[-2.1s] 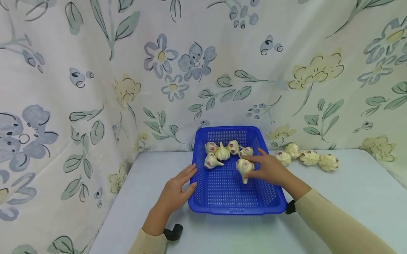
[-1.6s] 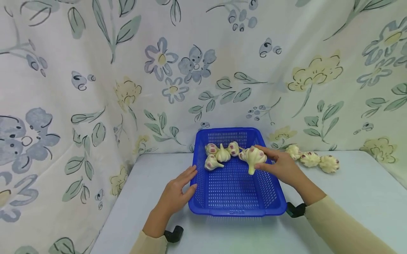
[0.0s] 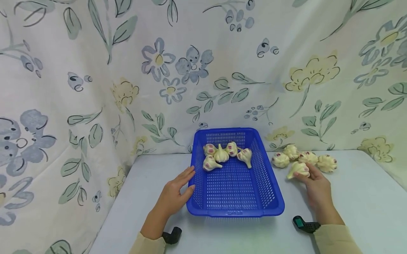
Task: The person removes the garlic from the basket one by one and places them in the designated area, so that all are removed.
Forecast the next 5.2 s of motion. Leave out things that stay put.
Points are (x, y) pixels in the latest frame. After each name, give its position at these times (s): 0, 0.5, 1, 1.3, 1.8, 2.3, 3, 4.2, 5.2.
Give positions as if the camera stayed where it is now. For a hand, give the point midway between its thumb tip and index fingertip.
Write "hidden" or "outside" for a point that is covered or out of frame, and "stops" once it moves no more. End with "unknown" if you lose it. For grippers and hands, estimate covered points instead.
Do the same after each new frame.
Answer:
right hand: (301, 167) (300, 168) (301, 169) (302, 171) (303, 171) (301, 169) (301, 169) (302, 169) (274, 126)

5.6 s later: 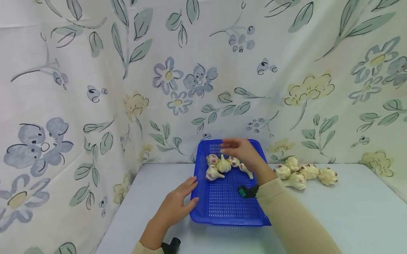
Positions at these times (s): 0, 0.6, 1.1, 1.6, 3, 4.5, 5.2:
white garlic bulb with purple marks: (213, 174) (213, 174) (212, 175) (212, 176) (212, 179) (212, 166) (259, 153)
right hand: (222, 146) (211, 164) (207, 171) (208, 175) (209, 178) (212, 167) (259, 154)

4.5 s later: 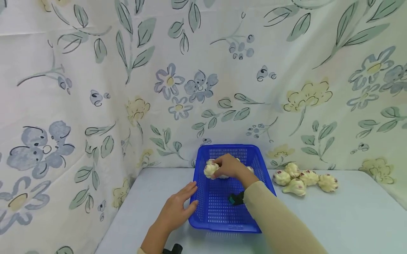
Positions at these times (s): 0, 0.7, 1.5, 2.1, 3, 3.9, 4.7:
white garlic bulb with purple marks: (212, 170) (258, 157) (295, 179) (320, 194) (316, 193) stops
right hand: (212, 172) (258, 159) unknown

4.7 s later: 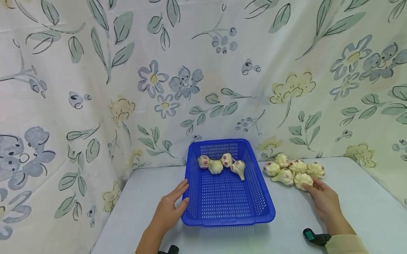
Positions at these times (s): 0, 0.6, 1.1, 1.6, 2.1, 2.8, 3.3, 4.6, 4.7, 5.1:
white garlic bulb with purple marks: (238, 168) (238, 168) (238, 168) (238, 168) (238, 168) (238, 168) (236, 169) (222, 183) stops
right hand: (309, 180) (309, 180) (310, 179) (317, 178) (296, 144) (239, 138) (233, 151) (219, 179) (219, 181) (220, 185)

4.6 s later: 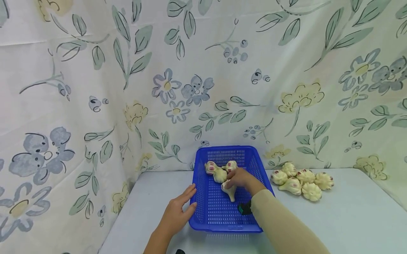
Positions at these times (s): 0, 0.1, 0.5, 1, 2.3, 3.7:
white garlic bulb with purple marks: (229, 188) (228, 188) (226, 189) (226, 190) (217, 176) (283, 154)
right hand: (226, 185) (226, 187) (227, 190) (226, 191) (214, 177) (284, 154)

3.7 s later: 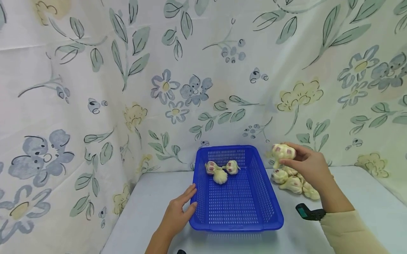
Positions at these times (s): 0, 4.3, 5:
white garlic bulb with purple marks: (282, 153) (335, 189) (335, 189)
right hand: (284, 153) (343, 191) (343, 190)

